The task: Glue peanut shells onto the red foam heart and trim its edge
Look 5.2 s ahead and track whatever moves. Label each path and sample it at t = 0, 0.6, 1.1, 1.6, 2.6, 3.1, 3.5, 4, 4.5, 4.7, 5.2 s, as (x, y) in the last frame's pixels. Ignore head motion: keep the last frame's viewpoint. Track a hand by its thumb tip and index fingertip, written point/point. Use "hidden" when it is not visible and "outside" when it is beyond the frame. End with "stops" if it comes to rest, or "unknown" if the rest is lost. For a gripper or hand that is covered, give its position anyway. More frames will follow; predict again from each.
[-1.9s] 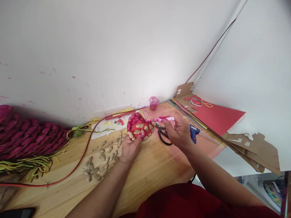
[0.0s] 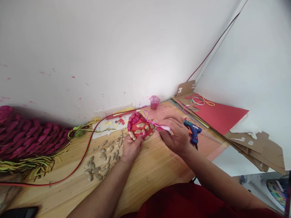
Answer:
pink and white paintbrush: (161, 127) (165, 121) (164, 123) (166, 121) (168, 120) (168, 119) (168, 119) (166, 121) stops
left hand: (147, 132)/(144, 136) (147, 132)/(146, 130) (147, 132)/(146, 131) (146, 132)/(145, 133) (148, 133)/(145, 127) (148, 133)/(144, 126) (148, 133)/(144, 125) (147, 132)/(145, 130) stops
right hand: (159, 127)/(156, 125) (163, 122)/(161, 121) (162, 122)/(159, 121) (165, 121)/(163, 121) (168, 119)/(165, 119) (168, 119)/(165, 119) (168, 118)/(165, 119) (166, 120)/(163, 120) stops

